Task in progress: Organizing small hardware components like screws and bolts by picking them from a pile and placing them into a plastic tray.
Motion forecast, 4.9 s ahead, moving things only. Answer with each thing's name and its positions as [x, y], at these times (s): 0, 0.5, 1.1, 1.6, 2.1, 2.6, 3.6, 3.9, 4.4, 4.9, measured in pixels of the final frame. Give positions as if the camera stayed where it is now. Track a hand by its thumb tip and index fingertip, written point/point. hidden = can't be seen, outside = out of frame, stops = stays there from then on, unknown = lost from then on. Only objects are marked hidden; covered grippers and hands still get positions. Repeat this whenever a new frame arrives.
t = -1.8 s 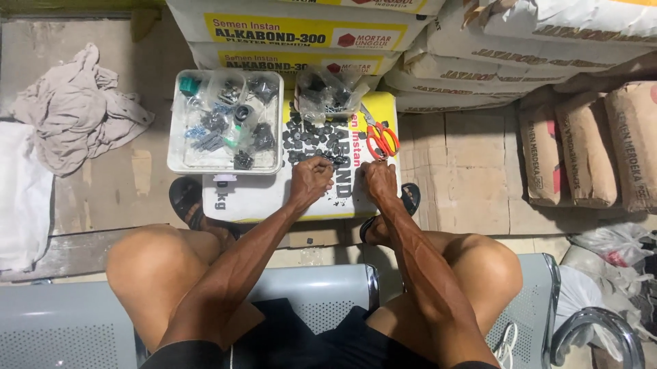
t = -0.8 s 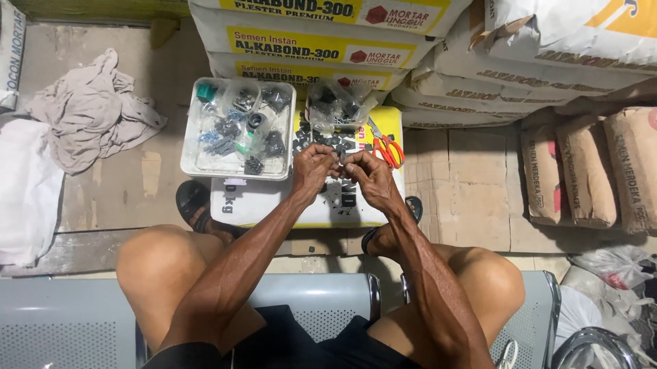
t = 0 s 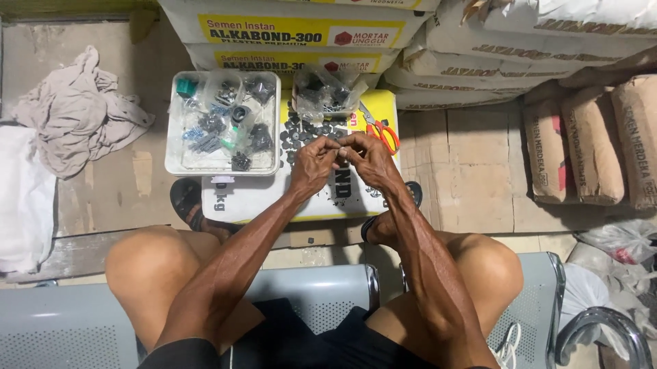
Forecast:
small black washer: [339, 151] [352, 149] hidden hidden hidden hidden hidden hidden hidden hidden
small black washer: hidden hidden [311, 166] [321, 162] [325, 149] [329, 150] hidden hidden hidden hidden
small dark screw: hidden hidden hidden [370, 174] [341, 151] [333, 157] hidden hidden hidden hidden
small black washer: hidden hidden hidden hidden hidden hidden hidden [313, 160] [325, 156] [327, 145]
small dark screw: hidden hidden hidden hidden hidden hidden hidden hidden [365, 165] [335, 151]
left hand: [333, 153]/[341, 148] [335, 158]/[334, 149] [317, 181]/[317, 179] [330, 164]/[331, 162] [324, 150]/[322, 145] [326, 148]/[324, 142] [318, 178]/[318, 168] [315, 175]/[314, 176] [323, 162]/[326, 156] [320, 140]/[319, 133]
right hand: [340, 149]/[338, 142] [353, 148]/[352, 145] [382, 169]/[376, 168] [373, 178]/[367, 174] [347, 154]/[342, 148] [338, 158]/[333, 156] [351, 152]/[350, 148] [382, 175]/[377, 176] [369, 181]/[364, 165] [340, 150]/[337, 144]

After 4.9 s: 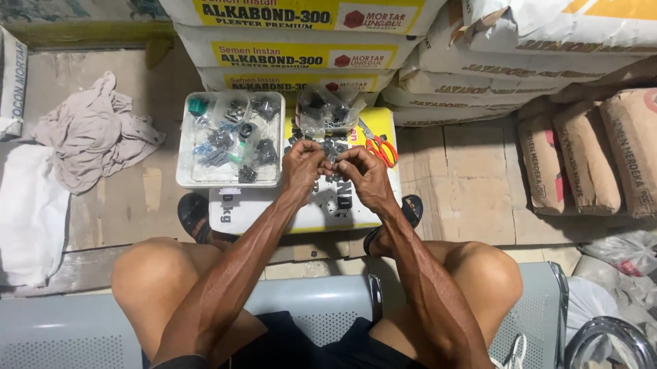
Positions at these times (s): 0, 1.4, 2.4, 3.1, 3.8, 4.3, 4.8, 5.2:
small black washer: hidden hidden [306, 174] [323, 168] [330, 166] [335, 166] hidden hidden
small dark screw: hidden hidden hidden [369, 184] [337, 171] [337, 169] hidden hidden
left hand: [322, 155]/[321, 148] [336, 153]/[339, 152] [312, 189]/[311, 191] [326, 174]/[324, 165] [325, 158]/[325, 156] [331, 162]/[334, 160] [310, 186]/[310, 177] [312, 179]/[313, 183]
right hand: [341, 163]/[338, 157] [339, 159]/[339, 149] [383, 183]/[380, 182] [363, 186]/[361, 184] [340, 172]/[334, 167] [337, 163]/[334, 156] [340, 167]/[342, 161] [383, 194]/[379, 191]

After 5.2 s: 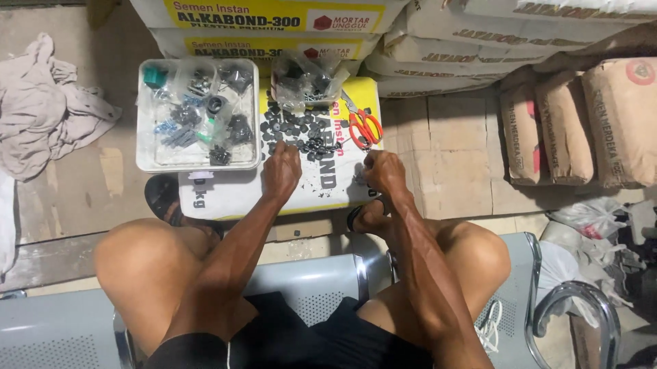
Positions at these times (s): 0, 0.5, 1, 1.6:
small black washer: [281, 145] [296, 154] [316, 141] [312, 142]
small dark screw: hidden [356, 167] [322, 147] [316, 148]
left hand: [292, 156]/[293, 160] [300, 152]/[303, 148] [313, 135]/[311, 132] [307, 135]/[308, 132]
right hand: [367, 170]/[363, 167] [360, 176]/[357, 174] [323, 150]/[320, 142] [321, 146]/[315, 147]

